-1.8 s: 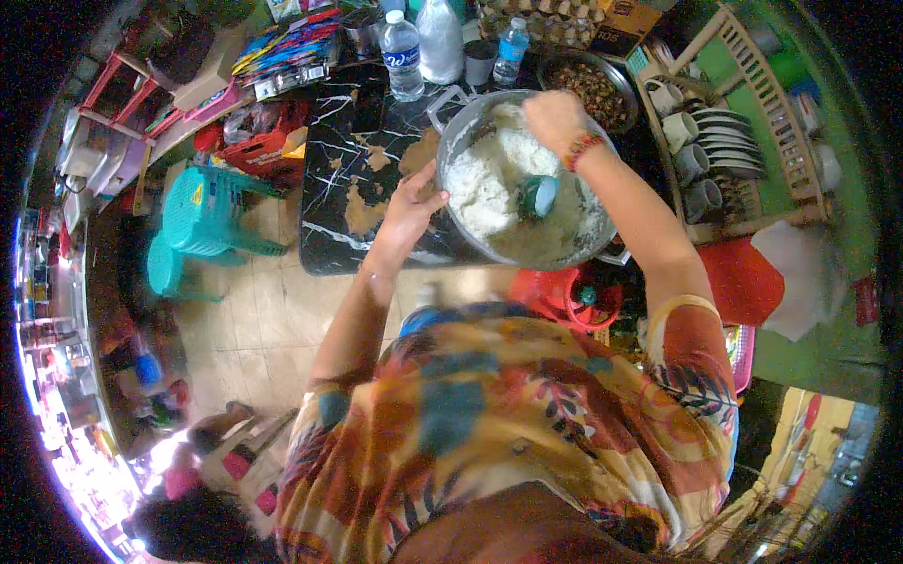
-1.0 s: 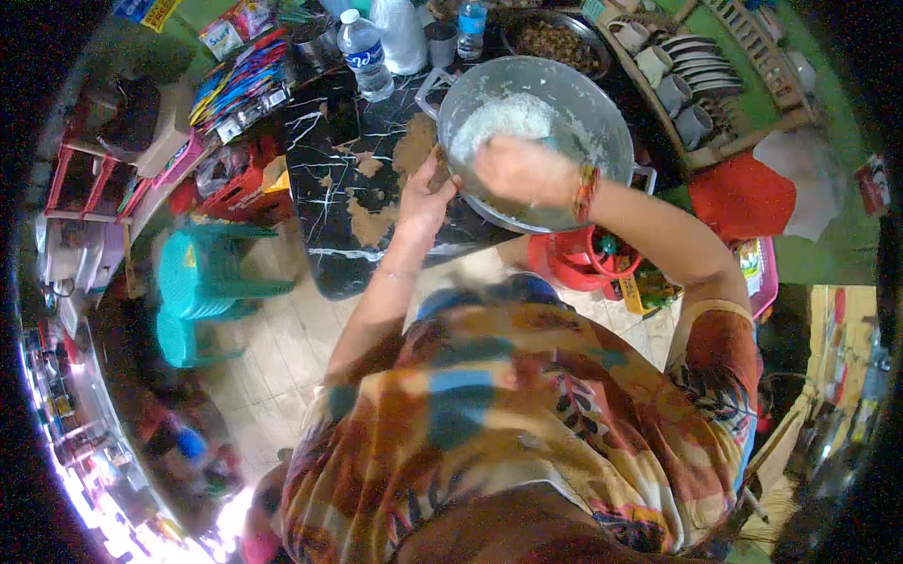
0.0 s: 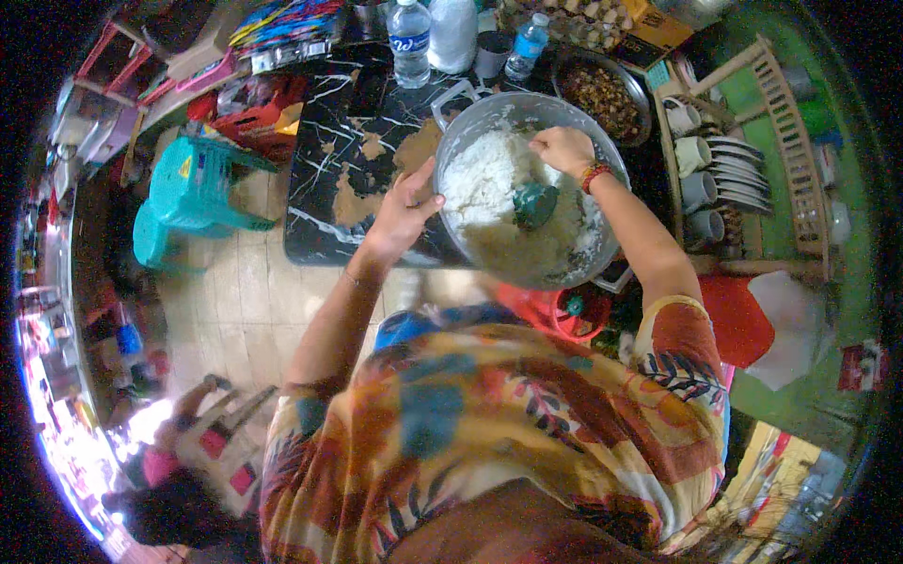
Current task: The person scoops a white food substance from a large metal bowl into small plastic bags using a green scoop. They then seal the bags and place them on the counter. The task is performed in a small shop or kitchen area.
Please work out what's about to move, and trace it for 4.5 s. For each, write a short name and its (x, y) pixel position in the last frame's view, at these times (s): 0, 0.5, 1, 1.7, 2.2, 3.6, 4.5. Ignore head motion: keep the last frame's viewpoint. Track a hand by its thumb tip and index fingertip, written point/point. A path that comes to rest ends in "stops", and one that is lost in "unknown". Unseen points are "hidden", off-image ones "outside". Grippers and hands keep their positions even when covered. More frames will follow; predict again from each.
left hand: (443, 200)/(437, 160) (445, 202)/(433, 162) (450, 206)/(441, 166) (448, 212)/(435, 166) (446, 212)/(434, 166) (453, 219)/(440, 165) (386, 316)/(397, 304)
right hand: (530, 146)/(538, 147) (506, 189)/(503, 179) (524, 240)/(510, 229) (570, 193)/(566, 191) (560, 163)/(564, 167) (528, 237)/(517, 227) (562, 216)/(573, 217)

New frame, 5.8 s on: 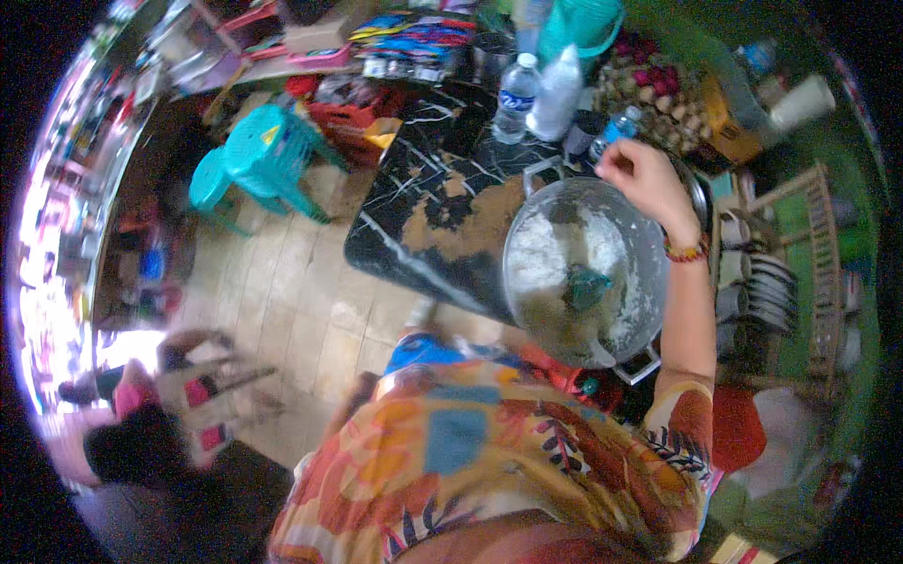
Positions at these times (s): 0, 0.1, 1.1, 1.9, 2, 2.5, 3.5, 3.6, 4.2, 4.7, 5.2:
small clear plastic bag: hidden hidden (454, 60) (402, 313) (363, 324) (487, 352) (412, 224) (408, 229) (441, 238) (382, 257) (424, 262)
left hand: (394, 382)/(391, 377) (400, 363)/(398, 358) (362, 261)/(373, 274) (365, 251)/(353, 249) (354, 286)/(339, 293) (459, 339)/(460, 324) (370, 238)/(376, 196) (377, 240)/(380, 193) (385, 221)/(405, 203) (355, 270)/(364, 244) (419, 279)/(416, 249)
right hand: (599, 178)/(608, 168) (591, 142)/(593, 131) (500, 77)/(485, 72) (479, 370)/(481, 311) (479, 391)/(484, 316) (495, 342)/(521, 344) (455, 230)/(463, 196) (448, 239)/(460, 200) (584, 278)/(590, 273) (626, 276)/(624, 276) (618, 299)/(616, 289)

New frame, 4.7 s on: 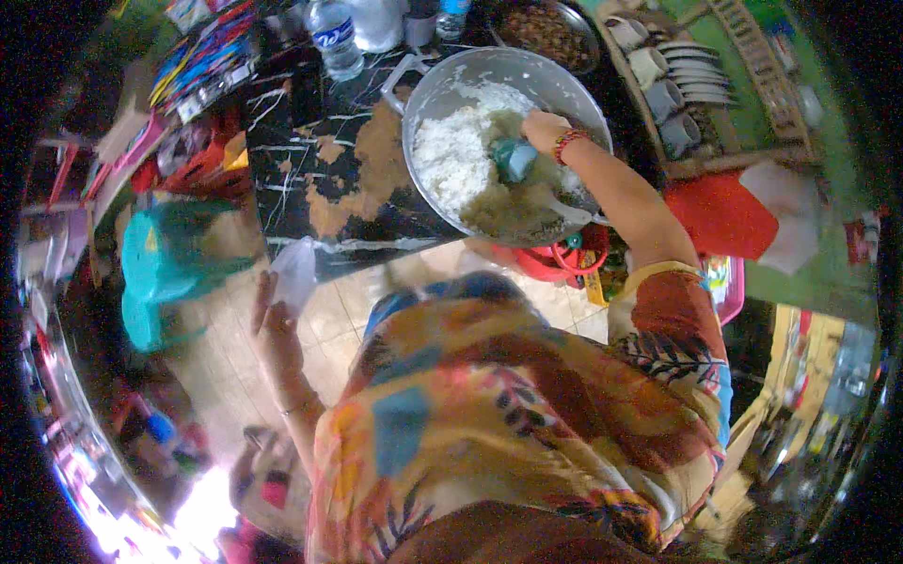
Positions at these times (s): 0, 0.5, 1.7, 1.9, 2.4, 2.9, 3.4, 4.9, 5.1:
teal plastic scoop cup: (514, 158) (508, 166) (488, 185) (480, 181) (475, 176) (517, 136) (540, 101) (515, 125) (554, 127)
small clear plastic bag: (293, 274) (334, 248) (388, 142) (390, 140) (387, 134) (385, 71) (514, 112) (422, 117) (407, 111)
left hand: (279, 307)/(269, 275) (341, 267)/(319, 241) (446, 206)/(413, 153) (448, 207)/(415, 153) (446, 198)/(412, 146) (343, 84)/(362, 41) (479, 103)/(521, 64) (404, 117)/(431, 73) (371, 91)/(401, 51)
right hand: (533, 133)/(530, 135) (540, 157)/(531, 150) (493, 203)/(505, 196) (483, 203)/(494, 196) (493, 192)/(497, 188) (554, 121)/(545, 119) (529, 61)/(540, 67) (555, 77)/(541, 82) (592, 109)/(584, 107)

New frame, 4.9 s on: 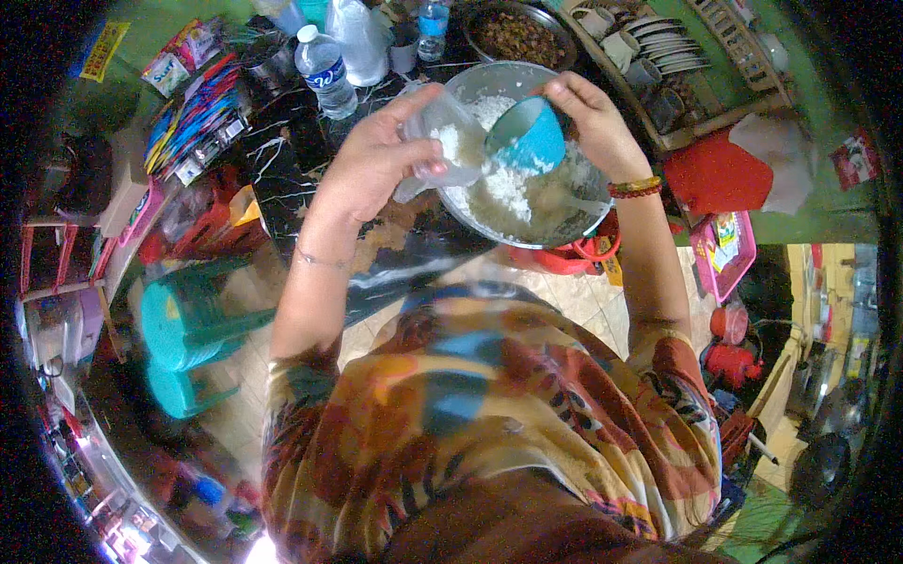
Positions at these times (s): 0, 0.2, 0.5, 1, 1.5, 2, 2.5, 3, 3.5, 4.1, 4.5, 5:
teal plastic scoop cup: (526, 135) (558, 129) (499, 164) (480, 150) (586, 60) (555, 128) (537, 192) hidden hidden hidden hidden hidden
small clear plastic bag: (444, 144) (430, 140) (388, 120) (330, 159) (464, 116) (514, 130) (474, 134) (418, 106) (326, 166) (338, 222) (334, 239) (273, 324)
left hand: (429, 146)/(442, 100) (394, 126)/(410, 84) (367, 110)/(377, 61) (296, 152)/(299, 97) (463, 112)/(445, 50) (514, 120)/(501, 66) (462, 119)/(452, 69) (378, 62)/(386, 39) (259, 209)/(244, 206) (323, 256)/(317, 260) (299, 252)/(294, 252) (228, 304)/(206, 299)
right hand: (553, 84)/(540, 91) (589, 106)/(580, 105) (514, 171)/(520, 168) (499, 161)/(508, 166) (586, 111)/(601, 116) (556, 157)/(574, 115) (544, 126)/(531, 97) (424, 20)/(421, 21) (322, 66)/(321, 57) (349, 157)/(351, 155) (350, 189)/(346, 179) (260, 239)/(255, 236)

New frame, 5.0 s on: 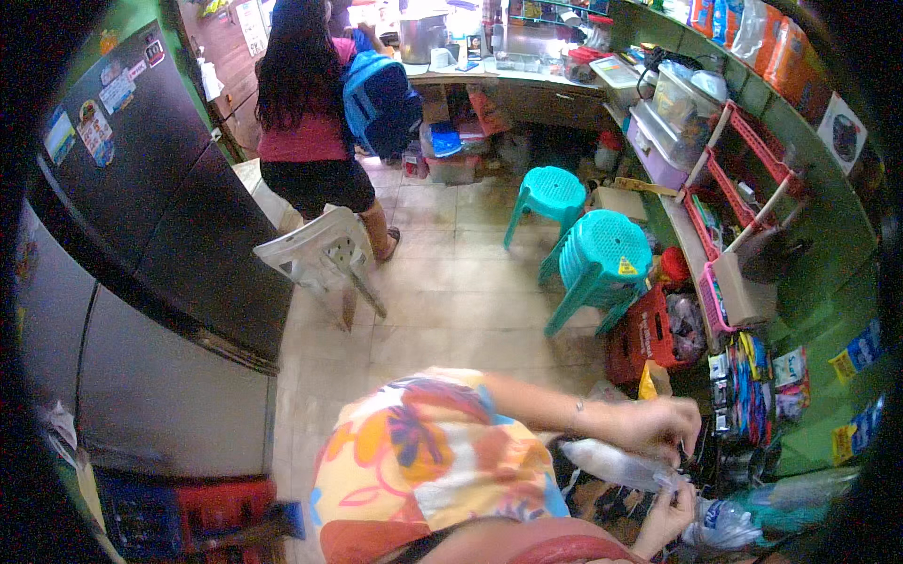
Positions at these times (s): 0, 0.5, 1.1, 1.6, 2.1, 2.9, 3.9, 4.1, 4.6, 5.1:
small clear plastic bag: (618, 464) (595, 483) (602, 504) (635, 497) (617, 470) (606, 417) (603, 426) (621, 391) (618, 479) (566, 494)
left hand: (666, 469)/(680, 454) (579, 482)/(618, 470) (605, 503)/(618, 500) (627, 490)/(675, 459) (586, 489)/(610, 477) (624, 474)/(644, 466) (632, 418)/(628, 418) (616, 429)/(618, 430) (616, 469)/(619, 462) (573, 491)/(578, 493)
right hand: (669, 483)/(673, 478) (631, 487)/(631, 476) (584, 533)/(665, 483) (632, 481)/(642, 460) (649, 463)/(640, 464) (583, 426)/(611, 415) (663, 425)/(680, 408) (627, 451)/(635, 447) (597, 476)/(588, 473) (587, 485)/(582, 489)

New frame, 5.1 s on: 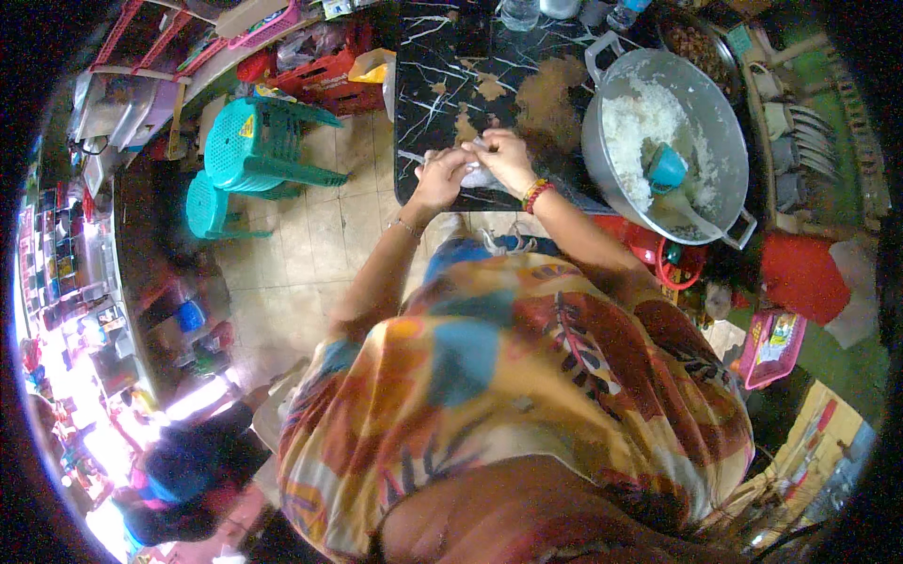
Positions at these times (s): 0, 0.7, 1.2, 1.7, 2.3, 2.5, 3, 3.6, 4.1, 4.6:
small clear plastic bag: (476, 175) (461, 163) (461, 163) (483, 146) (490, 116) stops
small clear plastic bag: hidden hidden hidden hidden hidden hidden hidden outside (665, 126) (647, 88)
left hand: (470, 168)/(473, 162) (451, 145)/(447, 138) (461, 154)/(460, 151) (471, 139)/(478, 134) (541, 34)/(544, 33) outside outside outside (603, 183)/(613, 169) (625, 92)/(612, 92)
right hand: (466, 150)/(475, 152) (464, 147)/(466, 147) (470, 160)/(474, 157) (478, 160)/(482, 156) (521, 269)/(523, 260) (555, 313)/(558, 308) (664, 335)/(660, 329) (731, 337)/(729, 324) (669, 136)/(663, 112) (595, 140)/(634, 102)

